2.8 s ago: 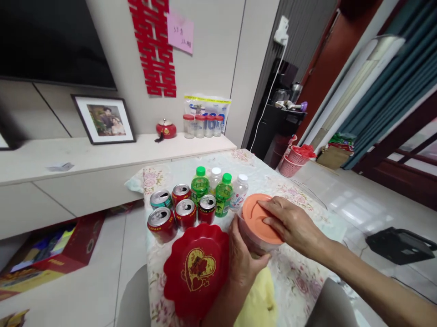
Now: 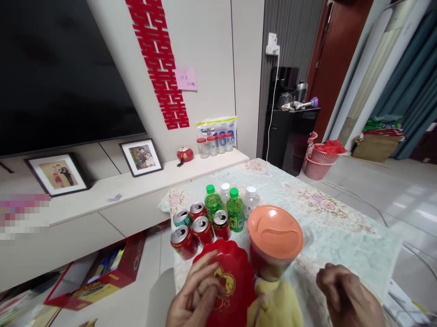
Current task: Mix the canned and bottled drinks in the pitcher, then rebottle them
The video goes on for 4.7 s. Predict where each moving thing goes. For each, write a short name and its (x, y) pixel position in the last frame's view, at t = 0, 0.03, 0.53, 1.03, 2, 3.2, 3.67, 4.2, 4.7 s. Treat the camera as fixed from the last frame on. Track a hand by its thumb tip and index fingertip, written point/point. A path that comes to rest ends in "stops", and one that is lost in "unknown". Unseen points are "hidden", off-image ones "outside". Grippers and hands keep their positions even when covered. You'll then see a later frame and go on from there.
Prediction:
small clear plastic bottle: (251, 202) (251, 202) (251, 202) (256, 181) (225, 268) (219, 256) (220, 257) (222, 258) (223, 260)
white bottle cap: (251, 191) (251, 191) hidden hidden (222, 248) (218, 242) hidden hidden hidden
yellow towel: (277, 305) (277, 305) (277, 305) (277, 305) outside (308, 305) stops
left hand: (213, 274)/(212, 266) (213, 274)/(212, 266) (248, 192)/(257, 184) (254, 174)/(259, 168) (228, 253)/(229, 242) (227, 251)/(224, 238) (230, 252)/(226, 243) (233, 262)/(223, 242) (236, 264)/(224, 242)
right hand: (340, 266)/(328, 281) (340, 266)/(328, 281) (324, 254)/(309, 258) (319, 252)/(308, 257) outside/(266, 309) (219, 247)/(222, 246) (223, 245)/(217, 243) outside outside/(242, 322)

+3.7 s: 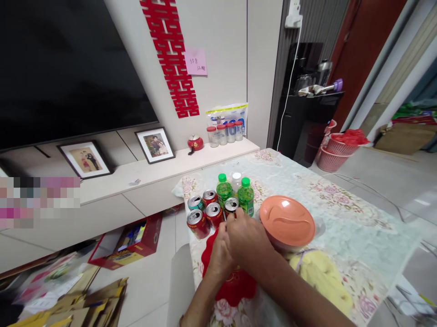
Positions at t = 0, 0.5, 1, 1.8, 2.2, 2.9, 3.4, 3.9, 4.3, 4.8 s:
clear pitcher with orange lid: (285, 227) (285, 227) (285, 227) (285, 227) (284, 229) (282, 233) (278, 233) (272, 225) (270, 228) (267, 228)
left hand: (241, 235)/(237, 227) (243, 244)/(234, 226) (246, 245)/(235, 226) stops
right hand: (235, 229)/(229, 227) (242, 322)/(229, 301) (266, 320)/(250, 293) (330, 248)/(332, 236) (312, 219)/(308, 228) (315, 223)/(312, 231) (309, 218)/(311, 226) (303, 206)/(307, 212) (298, 208)/(308, 217) (293, 207)/(305, 218)

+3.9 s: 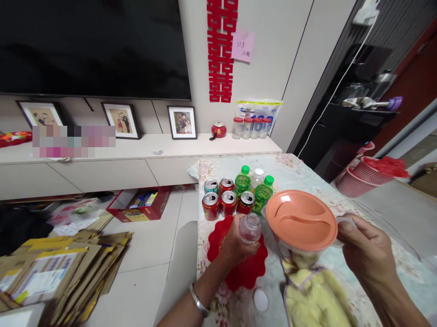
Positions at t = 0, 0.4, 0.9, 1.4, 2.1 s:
clear pitcher with orange lid: (300, 229) (297, 231) (292, 231) (290, 230) (288, 230)
right hand: (339, 221)/(337, 228) (332, 221)/(337, 233) (324, 219)/(332, 233) (322, 219)/(329, 232) (320, 216)/(334, 235)

